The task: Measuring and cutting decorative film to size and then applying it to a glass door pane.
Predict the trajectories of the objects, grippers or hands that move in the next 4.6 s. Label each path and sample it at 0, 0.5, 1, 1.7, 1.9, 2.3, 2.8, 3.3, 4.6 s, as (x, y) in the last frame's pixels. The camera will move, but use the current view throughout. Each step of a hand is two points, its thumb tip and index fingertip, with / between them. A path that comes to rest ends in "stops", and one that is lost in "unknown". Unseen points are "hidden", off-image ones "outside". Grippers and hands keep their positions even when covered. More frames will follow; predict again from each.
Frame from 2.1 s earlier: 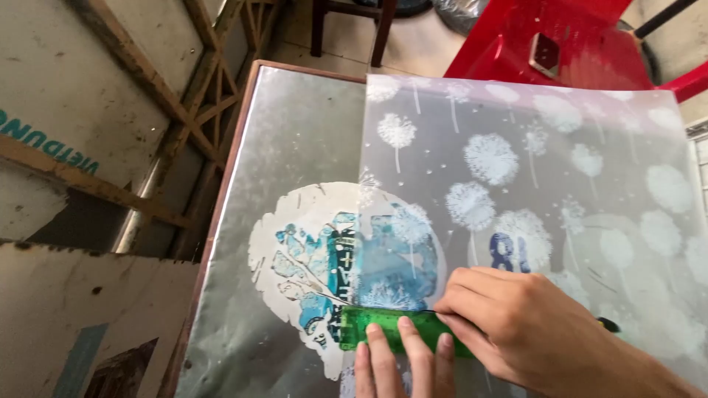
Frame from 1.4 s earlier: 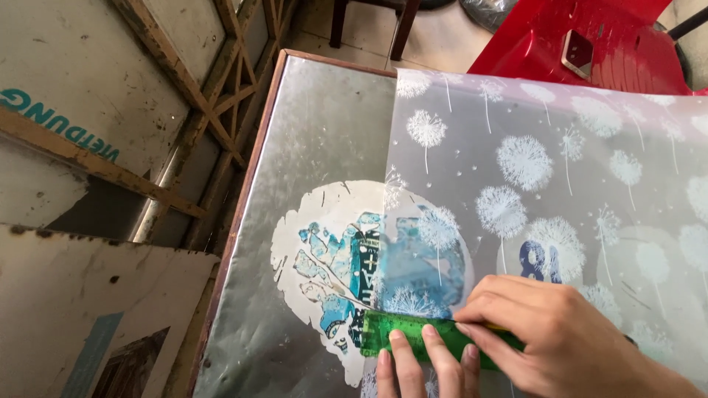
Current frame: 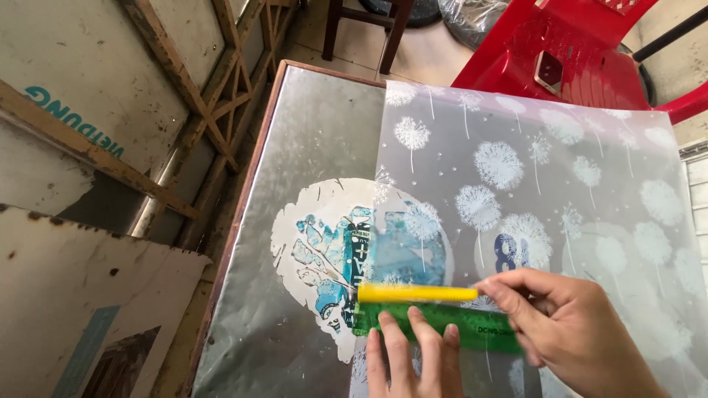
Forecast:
yellow utility knife: (426, 293) (400, 276) (466, 263) (441, 265) (430, 265) (395, 270) (328, 237) (411, 219) (281, 236)
green plastic ruler: (440, 326) (432, 322) (432, 323) (429, 319) (428, 319) (405, 318) (414, 328) (437, 322) (385, 323)
left hand: (451, 329)/(417, 316) (451, 327)/(416, 316) (452, 329)/(416, 313) (453, 324)/(419, 313) (449, 320)/(415, 313) (434, 330)/(420, 311) (446, 327)/(435, 316) (449, 324)/(420, 312) (417, 311)/(419, 305)
right hand: (488, 294)/(476, 301) (404, 296)/(414, 285) (450, 304)/(456, 263) (426, 307)/(437, 268) (418, 309)/(421, 278) (398, 307)/(417, 289) (331, 277)/(339, 269) (416, 236)/(398, 242) (293, 261)/(288, 234)

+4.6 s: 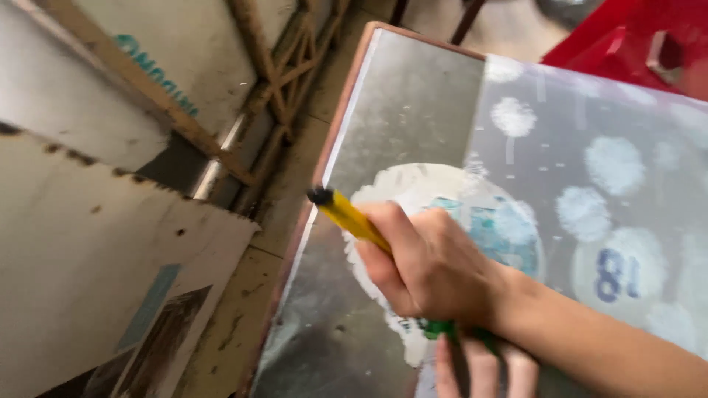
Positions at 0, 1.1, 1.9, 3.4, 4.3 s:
yellow utility knife: (356, 221) (616, 310) (508, 285) (424, 224) (475, 193)
green plastic ruler: (456, 331) (509, 335) (503, 335) (522, 354) (520, 351)
left hand: (498, 325)/(497, 317) (533, 351)/(497, 327) (508, 357)/(491, 330) (537, 359)/(507, 340) (537, 354)/(495, 330)
right hand: (367, 251)/(363, 219) (532, 335)/(529, 309) (487, 326)/(494, 307) (407, 284)/(434, 281) (432, 269)/(429, 262)

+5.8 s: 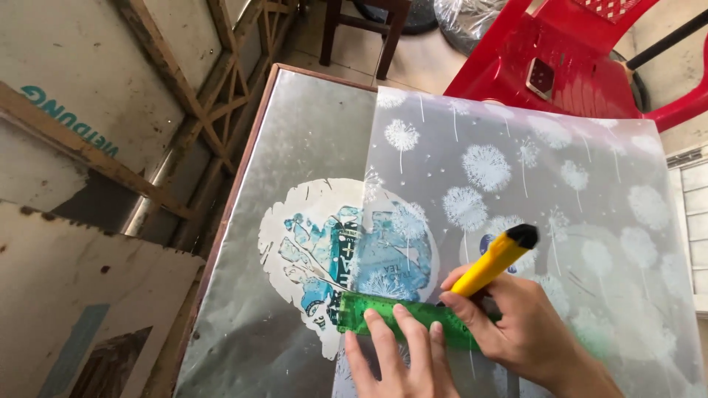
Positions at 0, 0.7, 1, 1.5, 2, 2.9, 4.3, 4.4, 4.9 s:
yellow utility knife: (490, 263) (442, 279) (383, 256) (487, 260) (434, 234) (362, 276) (364, 272) (359, 265) (404, 271)
green plastic ruler: (420, 322) (418, 321) (394, 315) (421, 322) (428, 324) stops
left hand: (438, 327)/(401, 310) (432, 325)/(401, 311) (430, 331)/(416, 313) (442, 328)/(403, 308) (443, 329)/(425, 319) (442, 341)/(439, 328) (444, 338)/(439, 329) (443, 343)/(441, 325) (444, 358)/(444, 324)
right hand: (449, 301)/(445, 293) (426, 314)/(430, 301) (382, 295)/(400, 292) (456, 299)/(452, 293) (419, 285)/(412, 275) (328, 243)/(321, 232) (343, 249)/(352, 236) (346, 239)/(353, 229) (388, 233)/(390, 227)

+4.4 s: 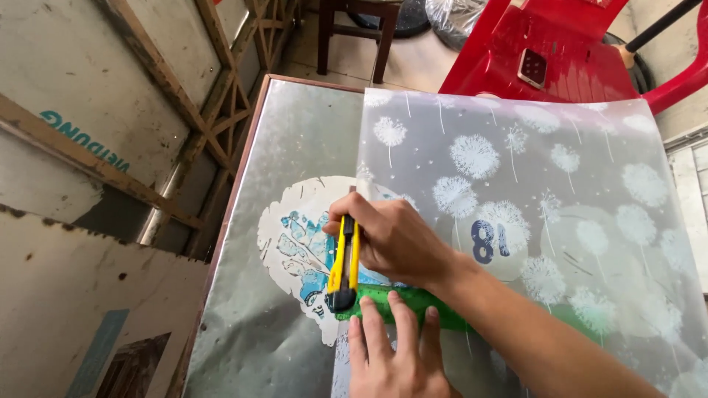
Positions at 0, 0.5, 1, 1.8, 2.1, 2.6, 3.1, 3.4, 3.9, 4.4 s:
yellow utility knife: (345, 256) (386, 259) (494, 237) (481, 253) (479, 246) (403, 256) (435, 256) (355, 276) (435, 263) (522, 246)
left hand: (434, 328)/(432, 312) (434, 342)/(434, 310) (434, 331)/(434, 313) (435, 331)/(432, 312) (436, 330)/(433, 314) (435, 315)/(409, 300) (432, 325)/(427, 314) (430, 348)/(429, 311) (437, 342)/(433, 315) (443, 327)/(430, 310)
right hand: (333, 233)/(337, 223) (371, 225)/(369, 218) (425, 226)/(406, 202) (438, 286)/(429, 277) (435, 283)/(436, 293) (402, 295)/(420, 289) (386, 267)/(361, 222) (319, 248)/(320, 231) (375, 227)/(372, 212) (458, 273)/(456, 262)

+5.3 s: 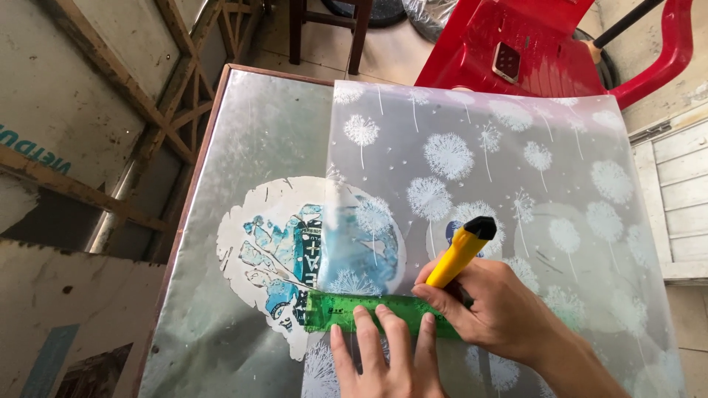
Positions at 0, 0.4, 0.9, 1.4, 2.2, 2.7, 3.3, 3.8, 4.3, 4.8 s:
yellow utility knife: (456, 256) (398, 286) (509, 242) (438, 281) (348, 289) (339, 305) (599, 248) (508, 267) stops
left hand: (434, 325)/(417, 318) (426, 333)/(409, 304) (435, 325)/(415, 321) (434, 332)/(420, 328) (428, 342)/(430, 322) (429, 341)/(428, 320) (432, 349)/(431, 323) (431, 321)/(387, 316) stops
right hand: (422, 293)/(421, 290) (388, 308)/(407, 304) (461, 281)/(459, 283) (409, 246)/(389, 225) (341, 230)/(325, 237) (312, 256)/(325, 244) (479, 247)/(443, 215) (443, 296)/(436, 288) (441, 297)/(435, 291) (441, 300)/(435, 295)

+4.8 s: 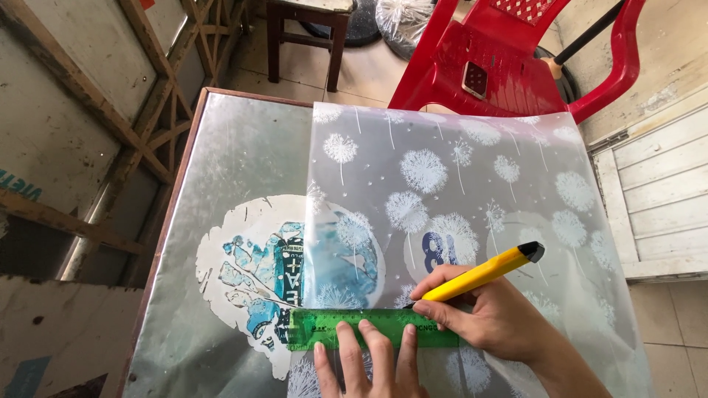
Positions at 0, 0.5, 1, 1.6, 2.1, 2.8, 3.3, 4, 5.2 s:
yellow utility knife: (476, 275) (479, 275) (404, 296) (389, 235) (414, 267) (449, 256) (394, 286) (434, 271) (343, 277)
left hand: (412, 333)/(371, 327) (412, 333)/(370, 325) (409, 331)/(377, 326) (417, 356)/(411, 327) (417, 335)/(395, 327) (417, 332)/(395, 332) (414, 336)/(400, 330) (416, 336)/(399, 331) (397, 350)/(387, 326)
right hand: (420, 308)/(414, 304) (420, 309)/(415, 304) (392, 321)/(405, 321) (376, 296)/(402, 305) (400, 311)/(414, 318) (423, 306)/(440, 318) (406, 315)/(439, 320) (416, 318)/(421, 313) (358, 314)/(379, 315)

